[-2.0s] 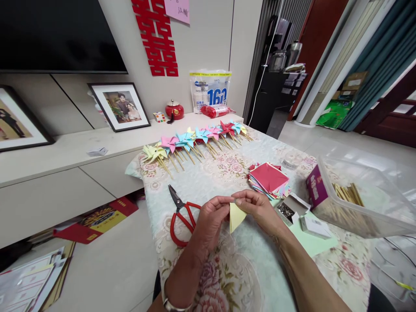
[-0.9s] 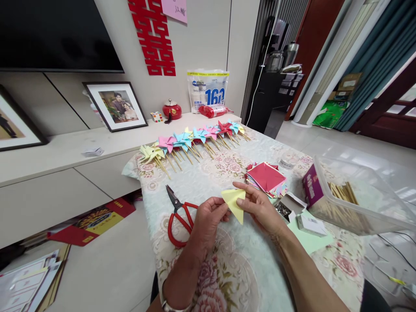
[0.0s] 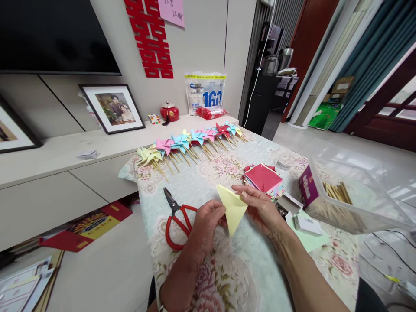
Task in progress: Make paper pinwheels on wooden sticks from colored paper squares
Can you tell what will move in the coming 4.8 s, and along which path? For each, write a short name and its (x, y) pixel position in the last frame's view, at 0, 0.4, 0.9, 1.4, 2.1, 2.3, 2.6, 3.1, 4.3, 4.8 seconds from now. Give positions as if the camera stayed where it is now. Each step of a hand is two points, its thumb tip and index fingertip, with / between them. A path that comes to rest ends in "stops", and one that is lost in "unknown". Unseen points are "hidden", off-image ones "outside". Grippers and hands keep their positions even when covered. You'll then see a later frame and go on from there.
yellow paper square (pinwheel): (233, 207) (234, 215) (240, 209) (231, 206) (232, 211) (234, 211) (238, 218) (232, 216) (218, 198) (215, 195)
left hand: (228, 207)/(226, 211) (230, 207)/(228, 213) (230, 205)/(234, 203) (232, 209)/(231, 204) (232, 209)/(231, 200) (233, 210)/(230, 204) (225, 203)/(236, 209) (236, 213)/(234, 204) (224, 198)/(221, 189) (221, 196)/(219, 189)
right hand: (240, 192)/(234, 188) (235, 212)/(229, 194) (237, 205)/(233, 188) (235, 208)/(230, 193) (237, 207)/(232, 191) (240, 199)/(239, 185) (241, 205)/(238, 187) (239, 202)/(236, 184) (229, 206)/(223, 209) (224, 214)/(217, 219)

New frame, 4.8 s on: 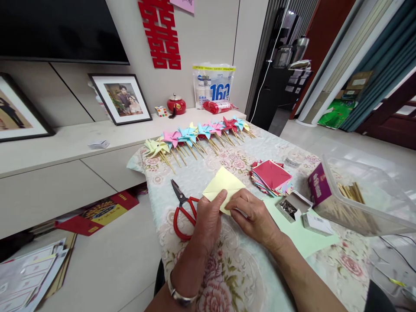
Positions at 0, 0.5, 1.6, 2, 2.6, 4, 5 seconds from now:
yellow paper square (pinwheel): (224, 188) (227, 187) (230, 191) (229, 190) (239, 204) (234, 200) (225, 195)
left hand: (231, 189)/(227, 183) (230, 194)/(231, 196) (233, 197)/(234, 202) (232, 198)/(231, 208) (240, 205)/(240, 208) (237, 200)/(236, 192) (229, 195)/(227, 188)
right hand: (232, 207)/(226, 213) (232, 201)/(235, 207) (236, 200)/(241, 207) (235, 200)/(240, 207) (244, 206)/(237, 187) (244, 192)/(246, 178) (240, 206)/(233, 206)

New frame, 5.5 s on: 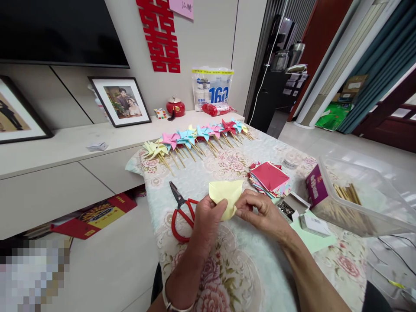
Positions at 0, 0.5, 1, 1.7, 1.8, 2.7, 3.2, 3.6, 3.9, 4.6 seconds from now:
yellow paper square (pinwheel): (226, 197) (228, 197) (229, 197) (232, 199) (235, 203) (241, 211) (244, 204) (248, 194) (242, 195) (231, 199)
left hand: (229, 200)/(227, 193) (232, 202)/(231, 195) (234, 203)/(233, 197) (233, 205)/(234, 202) (236, 208)/(238, 204) (234, 215)/(237, 217) (242, 198)/(240, 200) (255, 199)/(248, 189) (246, 198)/(244, 191) (234, 198)/(234, 192)
right hand: (235, 211)/(236, 214) (235, 207)/(238, 213) (236, 206)/(239, 212) (243, 198)/(244, 200) (257, 187)/(255, 179) (243, 214)/(233, 187) (248, 206)/(241, 179) (250, 196)/(251, 174) (245, 198)/(246, 177) (247, 197)/(244, 194)

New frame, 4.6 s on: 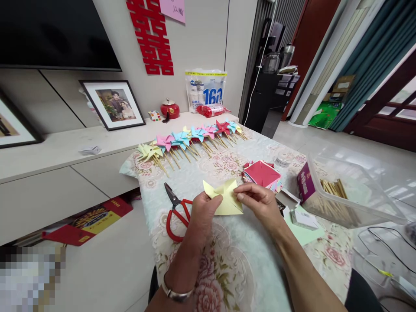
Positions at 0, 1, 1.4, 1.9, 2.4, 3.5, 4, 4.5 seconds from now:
yellow paper square (pinwheel): (224, 198) (222, 198) (224, 199) (224, 199) (224, 199) (228, 208) (231, 210) (233, 208)
right hand: (238, 195)/(235, 192) (230, 206)/(234, 210) (233, 204)/(235, 208) (234, 204)/(236, 208) (234, 204)/(236, 209) (231, 209)/(227, 182) (235, 210)/(226, 185) (237, 209)/(229, 182)

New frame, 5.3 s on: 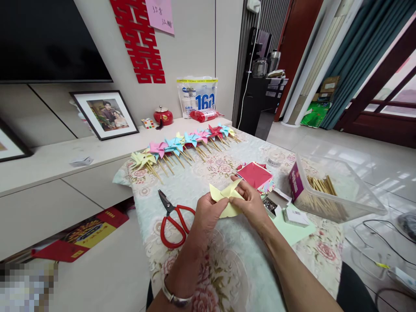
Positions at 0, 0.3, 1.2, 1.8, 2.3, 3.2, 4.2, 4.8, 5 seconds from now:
yellow paper square (pinwheel): (226, 198) (223, 201) (209, 202) (212, 202) (214, 203) (217, 204) (220, 202) stops
left hand: (231, 199)/(230, 193) (226, 201)/(225, 196) (212, 200)/(213, 195) (216, 202)/(219, 198) (220, 205)/(221, 202) (221, 206)/(222, 204) (223, 201)/(224, 199) stops
right hand: (229, 199)/(229, 177) (228, 197)/(228, 181) (227, 210)/(216, 206) (221, 206)/(221, 210) (225, 206)/(225, 210) (226, 207)/(226, 211) (273, 201)/(273, 212) (286, 208)/(277, 210) (283, 209)/(275, 210)

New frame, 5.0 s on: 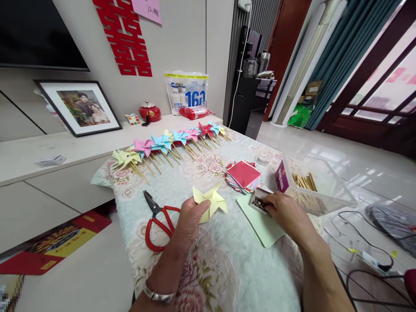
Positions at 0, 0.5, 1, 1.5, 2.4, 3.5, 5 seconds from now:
yellow paper square (pinwheel): (210, 202) (211, 203) (211, 203) (211, 202) (206, 194) (209, 199) (220, 205)
small metal thumbtack: hidden hidden hidden hidden (231, 217) (230, 231) (224, 211)
left hand: (213, 201)/(213, 199) (214, 202)/(214, 200) (214, 203)/(214, 199) (214, 203)/(214, 200) (207, 197)/(206, 196) (211, 199)/(210, 197) (227, 208)/(228, 203)
right hand: (270, 206)/(263, 207) (267, 202)/(264, 208) (267, 204)/(263, 207) (267, 202)/(265, 208) (238, 217)/(236, 223) (240, 229)/(235, 235) (228, 210)/(227, 214)

